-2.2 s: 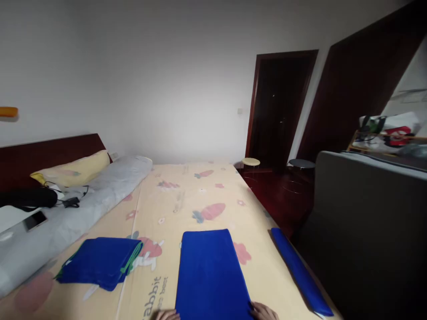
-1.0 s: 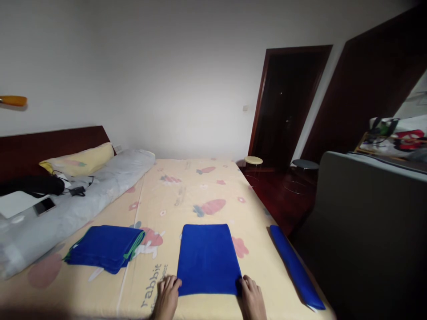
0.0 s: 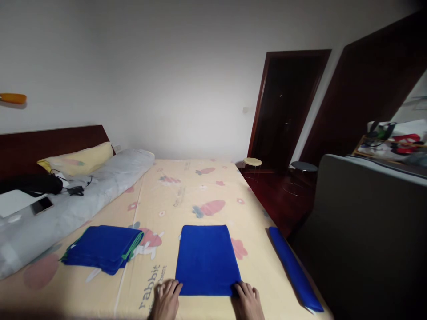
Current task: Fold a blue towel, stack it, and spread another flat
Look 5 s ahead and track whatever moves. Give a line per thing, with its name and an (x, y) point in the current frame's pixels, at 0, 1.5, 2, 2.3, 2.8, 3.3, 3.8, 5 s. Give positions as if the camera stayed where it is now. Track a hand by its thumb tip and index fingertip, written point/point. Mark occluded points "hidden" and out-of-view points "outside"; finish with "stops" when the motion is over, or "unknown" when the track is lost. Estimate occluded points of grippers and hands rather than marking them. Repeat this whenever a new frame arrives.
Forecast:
blue towel: (207, 260) hidden (207, 268) (207, 268) (207, 268) (205, 273) (206, 270) (205, 276)

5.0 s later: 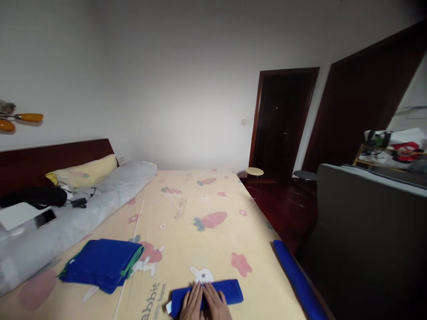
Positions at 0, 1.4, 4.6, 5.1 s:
blue towel: (207, 296) (208, 295) (282, 277) (282, 277)
blue towel: (101, 262) (101, 262) hidden (108, 234)
right hand: (211, 311)/(202, 287) (216, 296)/(208, 279) unknown

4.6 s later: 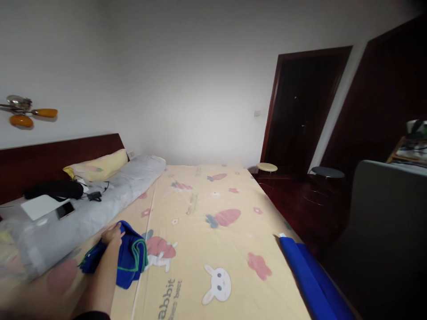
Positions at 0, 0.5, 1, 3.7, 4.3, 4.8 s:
blue towel: hidden (123, 231) (178, 230) (227, 293) (216, 271) (219, 222)

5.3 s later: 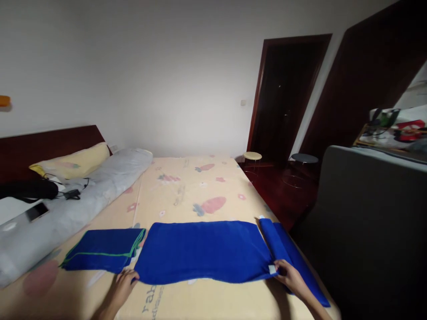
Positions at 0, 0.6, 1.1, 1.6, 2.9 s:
blue towel: (204, 252) (205, 273) (204, 260) stops
left hand: (138, 280)/(139, 280) (119, 311)/(125, 311) (194, 265)/(199, 249) (155, 246)/(151, 236) (164, 240)/(159, 231)
right hand: (277, 274)/(276, 270) (296, 308)/(294, 310) (208, 263)/(205, 248) (247, 242)/(254, 232) (247, 240)/(254, 232)

